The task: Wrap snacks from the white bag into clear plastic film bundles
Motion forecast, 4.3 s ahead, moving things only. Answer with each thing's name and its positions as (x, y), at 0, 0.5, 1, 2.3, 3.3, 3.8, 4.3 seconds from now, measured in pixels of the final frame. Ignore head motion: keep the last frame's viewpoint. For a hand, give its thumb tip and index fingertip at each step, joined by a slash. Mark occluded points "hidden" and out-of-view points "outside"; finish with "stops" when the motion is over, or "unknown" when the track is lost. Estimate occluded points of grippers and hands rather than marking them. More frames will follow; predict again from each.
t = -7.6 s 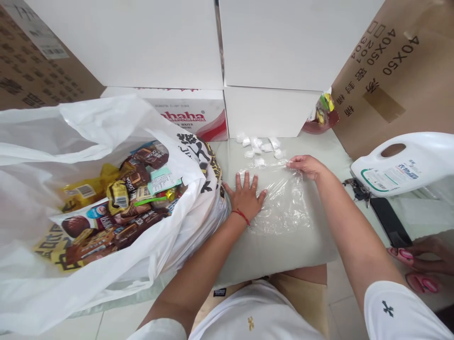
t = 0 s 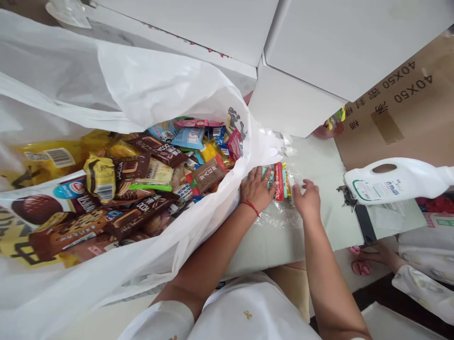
clear plastic film sheet: (281, 202) (281, 202) (281, 202) (281, 202) (281, 202) (281, 202) (286, 187)
yellow snack stick packet: (287, 181) (287, 181) hidden (294, 184) (282, 191) (281, 190) (286, 176)
white snack bar packet: (293, 184) (304, 174) (180, 181) stops
left hand: (277, 181)/(270, 167) (278, 184)/(271, 168) (277, 186)/(271, 170) (281, 190)/(275, 170) (281, 184)/(275, 168) (279, 182)/(274, 168) unknown
right hand: (294, 185)/(300, 180) (304, 170)/(300, 168) (295, 159)/(288, 153) (294, 185)/(294, 187) (291, 173)/(290, 173) (270, 153)/(267, 155) (273, 187)/(276, 176)

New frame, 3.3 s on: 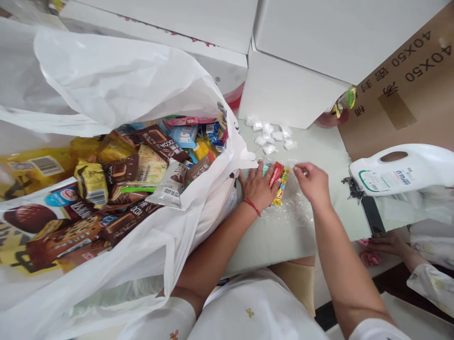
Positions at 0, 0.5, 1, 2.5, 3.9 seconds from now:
clear plastic film sheet: (287, 198) (287, 198) (283, 184) (289, 187) (286, 189)
mint green snack packet: (267, 171) (265, 169) (266, 169) (273, 189) (270, 170)
red snack stick packet: (276, 176) (275, 174) (275, 174) (277, 197) hidden
yellow snack stick packet: (282, 187) (281, 186) (285, 172) (281, 184) (279, 185)
right hand: (289, 168)/(289, 169) (267, 149)/(264, 150) (271, 184)/(274, 173) (276, 197)/(277, 197) (296, 184)/(298, 179)

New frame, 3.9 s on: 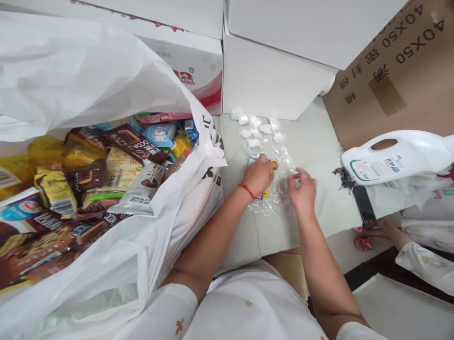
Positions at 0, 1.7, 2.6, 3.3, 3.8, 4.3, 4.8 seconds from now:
clear plastic film sheet: (273, 184) (261, 183) (260, 184) (256, 174) (257, 172) (256, 179) (256, 179)
mint green snack packet: (255, 165) hidden (254, 183) (247, 172) (248, 165) (249, 173) (248, 175)
yellow snack stick packet: (270, 179) hidden (269, 177) (267, 177) (268, 179) (267, 189) (267, 189)
right hand: (286, 177)/(288, 173) (242, 220)/(241, 200) (261, 238)/(254, 218) (270, 186)/(267, 184) (258, 165)/(261, 162) (264, 160)/(268, 158) (244, 153)/(251, 157)

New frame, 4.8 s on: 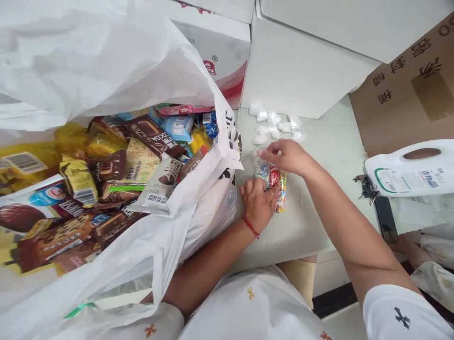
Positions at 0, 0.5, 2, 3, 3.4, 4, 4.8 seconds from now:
clear plastic film sheet: (270, 179) (270, 178) (272, 178) (273, 180) (272, 184) (274, 185) (276, 191)
yellow snack stick packet: (282, 192) (282, 190) (281, 191) (281, 189) (282, 178) hidden hidden
left hand: (278, 192)/(279, 187) (278, 192)/(280, 188) (277, 191)/(279, 187) (275, 189)/(279, 186) (273, 188)/(272, 182) (280, 202)/(283, 180) (272, 179)/(271, 176)
right hand: (262, 152)/(269, 157) (265, 148)/(272, 151) (278, 162)/(279, 162) (269, 157)/(269, 157) (275, 194)/(268, 187) (286, 198)/(282, 182) (288, 179)/(277, 175)

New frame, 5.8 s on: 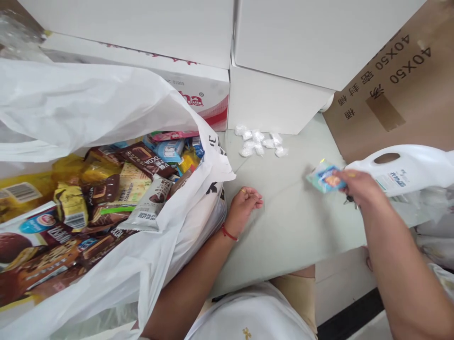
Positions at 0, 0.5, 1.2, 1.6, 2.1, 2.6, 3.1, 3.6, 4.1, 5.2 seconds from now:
crumpled clear plastic film: (277, 138) (277, 138) (263, 189) (273, 198) (283, 196) (270, 214) (317, 191) (274, 225) (276, 227) (266, 232)
left hand: (261, 192)/(256, 194) (260, 192)/(256, 192) (248, 183)/(259, 187) (264, 196)/(261, 195) (268, 206)/(259, 197) (270, 212)/(274, 200) (269, 201)/(268, 201) (266, 195)/(261, 195) (264, 194)/(261, 196) (263, 199)/(263, 204)
right hand: (331, 168)/(337, 172) (294, 152)/(294, 155) (269, 184)/(271, 186) (281, 190)/(281, 193) (301, 182)/(302, 183) (295, 178)/(297, 181) (346, 165)/(347, 164) (279, 182)/(277, 187) (279, 191)/(280, 190) (268, 190)/(267, 192)

